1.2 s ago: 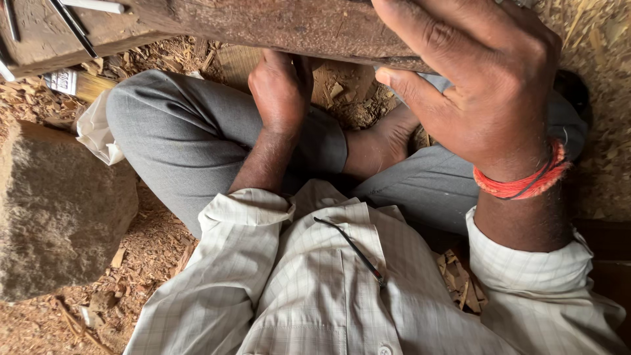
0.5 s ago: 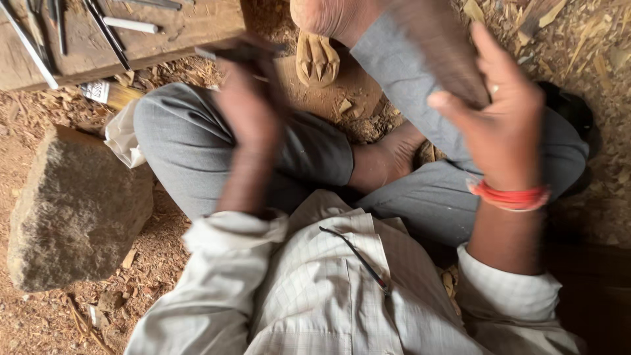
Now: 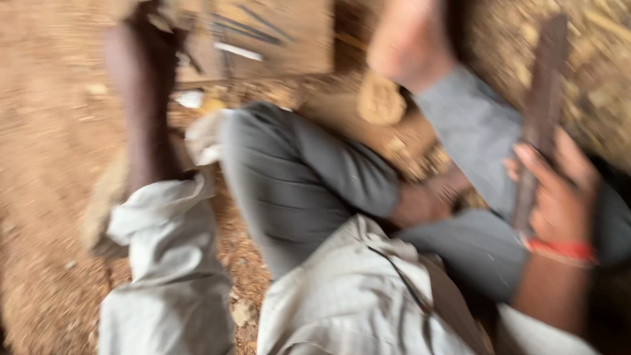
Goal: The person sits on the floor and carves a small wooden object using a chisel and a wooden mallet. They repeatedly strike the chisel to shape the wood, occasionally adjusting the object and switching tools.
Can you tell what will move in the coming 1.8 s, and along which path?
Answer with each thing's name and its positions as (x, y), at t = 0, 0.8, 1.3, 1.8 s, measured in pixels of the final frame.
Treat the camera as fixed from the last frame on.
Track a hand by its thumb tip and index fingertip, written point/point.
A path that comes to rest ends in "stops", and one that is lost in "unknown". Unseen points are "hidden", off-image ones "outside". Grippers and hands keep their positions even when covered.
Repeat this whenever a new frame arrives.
dark wooden mallet bar: (540, 123) (540, 126) (528, 118) (531, 109)
thin metal chisel: (175, 41) (160, 38) (150, 36) (150, 36)
left hand: (179, 29)/(164, 15) (157, 37)/(153, 41) (152, 47)/(134, 42) (149, 46)/(136, 52)
right hand: (524, 148)/(532, 131) (526, 151)/(534, 137) (510, 141)/(522, 118) (511, 140)/(533, 107)

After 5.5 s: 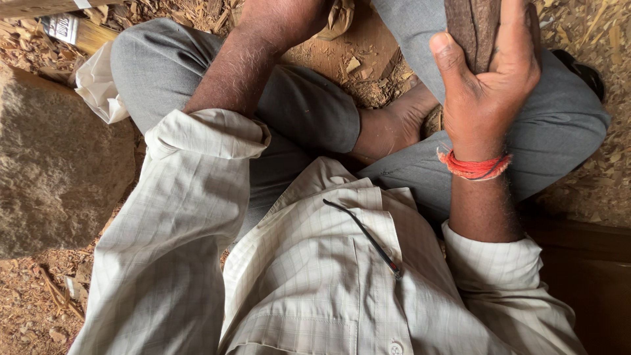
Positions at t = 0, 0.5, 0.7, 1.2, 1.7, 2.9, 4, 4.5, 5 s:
dark wooden mallet bar: (473, 25) (475, 27) (450, 25) (467, 22) (473, 24) (454, 22) (473, 29) (448, 27) (465, 36)
right hand: (435, 41)/outside (435, 39)/outside (437, 44)/outside (447, 55)/outside (457, 57)/outside (443, 49)/outside (449, 57)/outside (434, 61)/outside (443, 70)/(496, 8)

